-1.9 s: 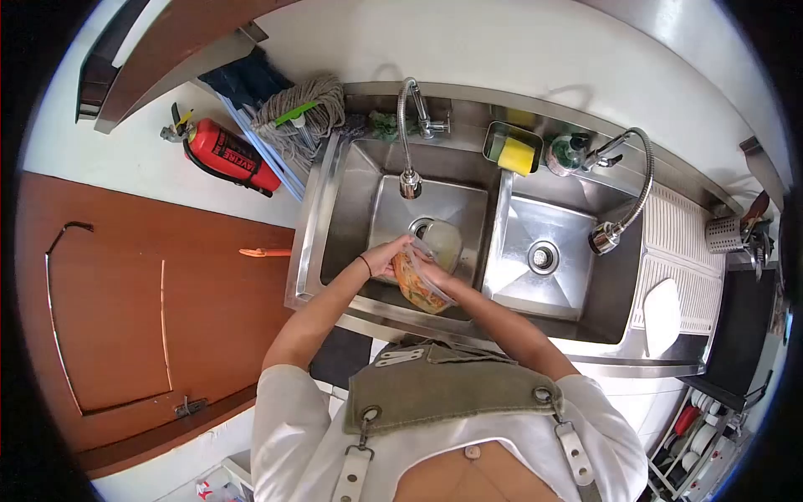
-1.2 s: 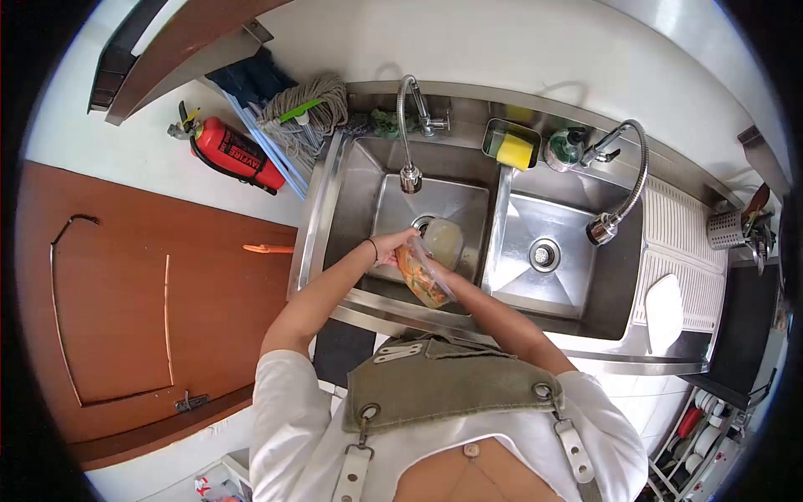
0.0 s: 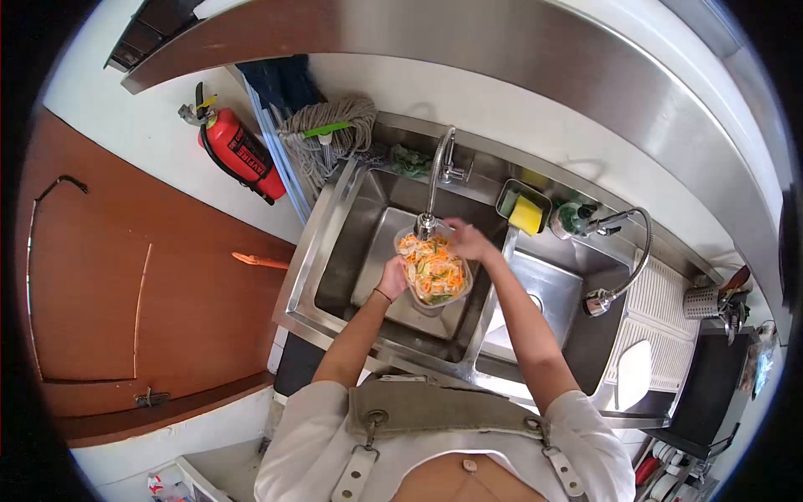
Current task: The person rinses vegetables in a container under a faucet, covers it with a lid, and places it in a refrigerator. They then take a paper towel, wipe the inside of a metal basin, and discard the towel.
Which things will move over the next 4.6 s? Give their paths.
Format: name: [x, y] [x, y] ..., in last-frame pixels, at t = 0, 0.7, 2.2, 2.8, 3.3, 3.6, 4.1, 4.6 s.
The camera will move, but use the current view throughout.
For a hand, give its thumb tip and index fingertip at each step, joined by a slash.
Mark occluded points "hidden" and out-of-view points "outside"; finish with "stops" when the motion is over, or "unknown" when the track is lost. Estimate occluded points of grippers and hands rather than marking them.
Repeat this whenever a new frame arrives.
left hand: [405, 261]/[419, 252] [400, 247]/[416, 247] [394, 248]/[408, 247] [396, 261]/[409, 256] [403, 276]/[410, 264] [401, 275]/[405, 262] [405, 276]/[405, 259] [408, 274]/[407, 257]
right hand: [448, 249]/[443, 222] [467, 185]/[466, 175] [468, 177]/[466, 169] [467, 180]/[465, 171] [469, 183]/[465, 172] [466, 185]/[463, 173] [467, 182]/[465, 171] [466, 176]/[465, 171]

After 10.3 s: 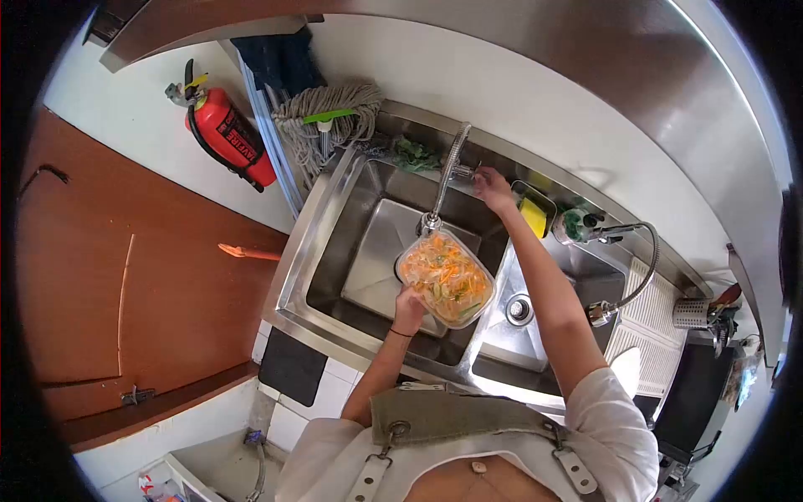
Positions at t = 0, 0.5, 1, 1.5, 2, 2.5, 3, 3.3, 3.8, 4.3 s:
clear plastic container of shredded vegetables: [445, 277] [447, 289] [463, 311] [475, 327] stops
left hand: [416, 290]/[425, 271] [419, 298]/[431, 280] [432, 310]/[447, 301] [449, 319]/[461, 311] [454, 314]/[468, 312] stops
right hand: [479, 175]/[478, 175] [440, 285]/[443, 261] [461, 327]/[447, 295] [482, 340]/[472, 325] [469, 368]/[471, 326] [485, 343]/[478, 317] [466, 349]/[461, 321] [481, 340]/[473, 317] [491, 339]/[482, 317] [475, 349]/[469, 325]

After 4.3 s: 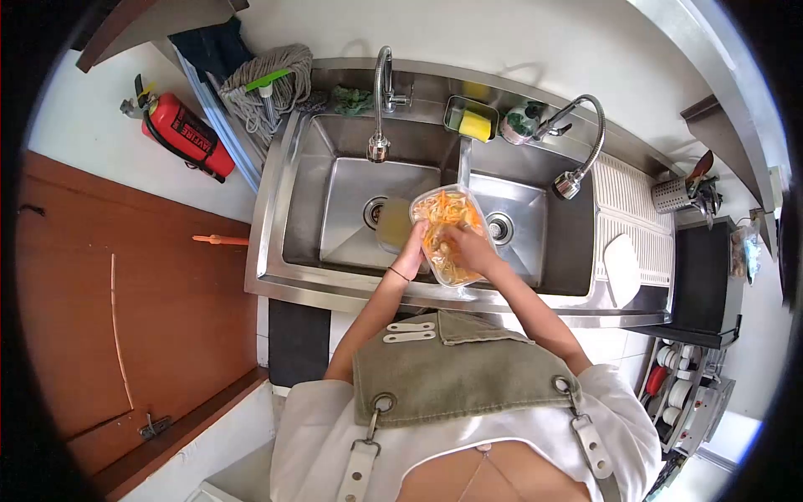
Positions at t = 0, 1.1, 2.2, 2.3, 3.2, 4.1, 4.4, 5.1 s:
right hand: [457, 256]/[442, 233] [458, 229]/[447, 212] [454, 239]/[458, 218] [454, 245]/[460, 219] [457, 235]/[443, 218] [463, 254]/[451, 236] [468, 240]/[454, 218] [449, 261]/[446, 233]

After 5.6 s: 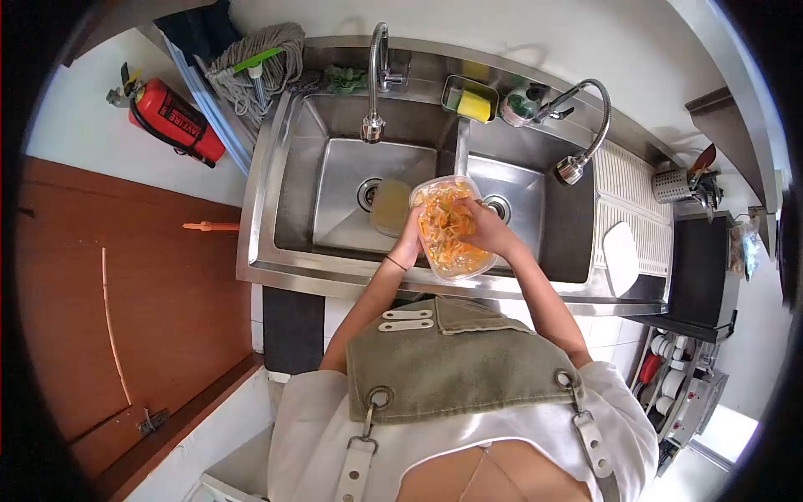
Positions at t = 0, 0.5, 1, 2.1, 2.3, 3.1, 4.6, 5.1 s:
right hand: [459, 238]/[456, 206] [467, 231]/[456, 213] [476, 231]/[461, 215] [461, 223]/[454, 203] [463, 218]/[458, 208] [486, 217]/[485, 210] [461, 262]/[450, 231] [454, 234]/[450, 205]

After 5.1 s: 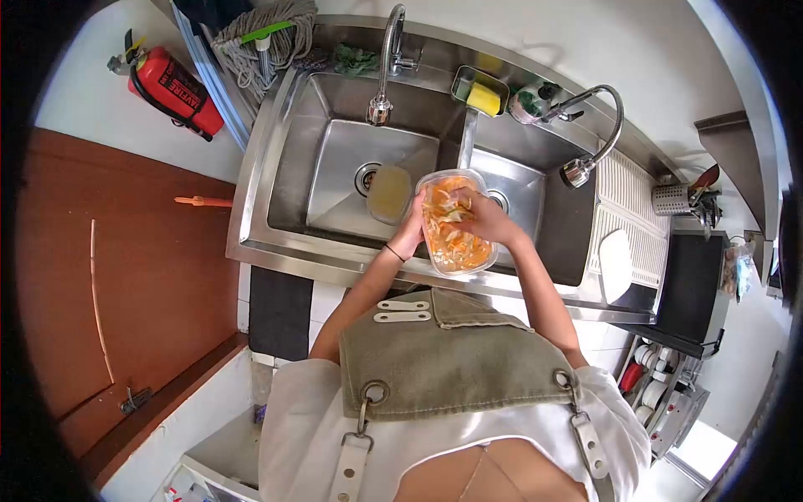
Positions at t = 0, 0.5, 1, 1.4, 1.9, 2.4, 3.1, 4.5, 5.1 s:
clear plastic container of shredded vegetables: [457, 222] [457, 222] [457, 223] [456, 223] [457, 223] [454, 222] [448, 216] [399, 199] [400, 199]
left hand: [420, 191]/[441, 196] [420, 191]/[441, 194] [421, 190]/[442, 191] [419, 192]/[441, 196] [423, 192]/[443, 198] [416, 192]/[442, 196] [423, 204]/[425, 196] [370, 200]/[375, 195] [371, 199]/[376, 193]
right hand: [455, 226]/[453, 196] [444, 259]/[445, 219] [456, 234]/[447, 209] [462, 211]/[456, 186] [463, 222]/[452, 205] [470, 214]/[463, 206] [452, 192]/[451, 177] [387, 180]/[390, 167] [389, 180]/[392, 166]

